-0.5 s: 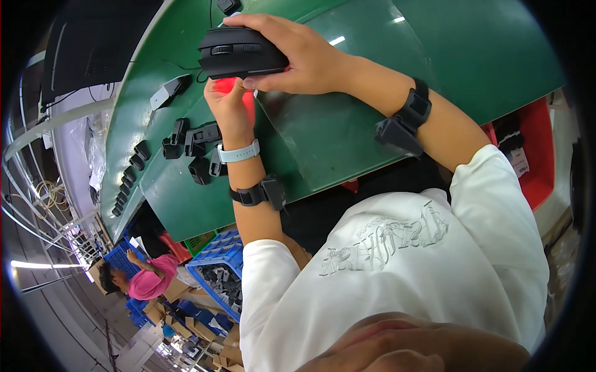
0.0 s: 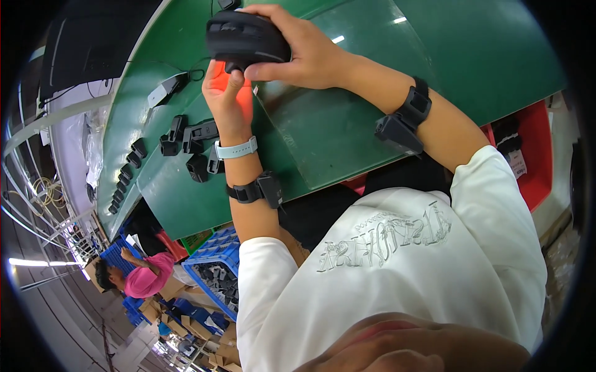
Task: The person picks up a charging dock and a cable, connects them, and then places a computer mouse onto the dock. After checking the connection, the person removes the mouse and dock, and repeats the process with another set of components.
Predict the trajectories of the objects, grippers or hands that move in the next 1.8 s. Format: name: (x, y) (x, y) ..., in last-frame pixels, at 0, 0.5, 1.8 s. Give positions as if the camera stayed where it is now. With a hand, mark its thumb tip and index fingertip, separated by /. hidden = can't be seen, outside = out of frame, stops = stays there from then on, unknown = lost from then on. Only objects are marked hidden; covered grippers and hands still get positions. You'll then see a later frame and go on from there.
black computer mouse: (247, 40) (279, 100) (285, 98)
black charging dock: (234, 67) (215, 64) (248, 49)
thin black cable: hidden (205, 36) (278, 20)
left hand: (234, 65)/(229, 43) (184, 66)/(210, 55) (261, 57)/(237, 41)
right hand: (249, 78)/(244, 13) (291, 104)/(260, 75) (278, 51)/(264, 29)

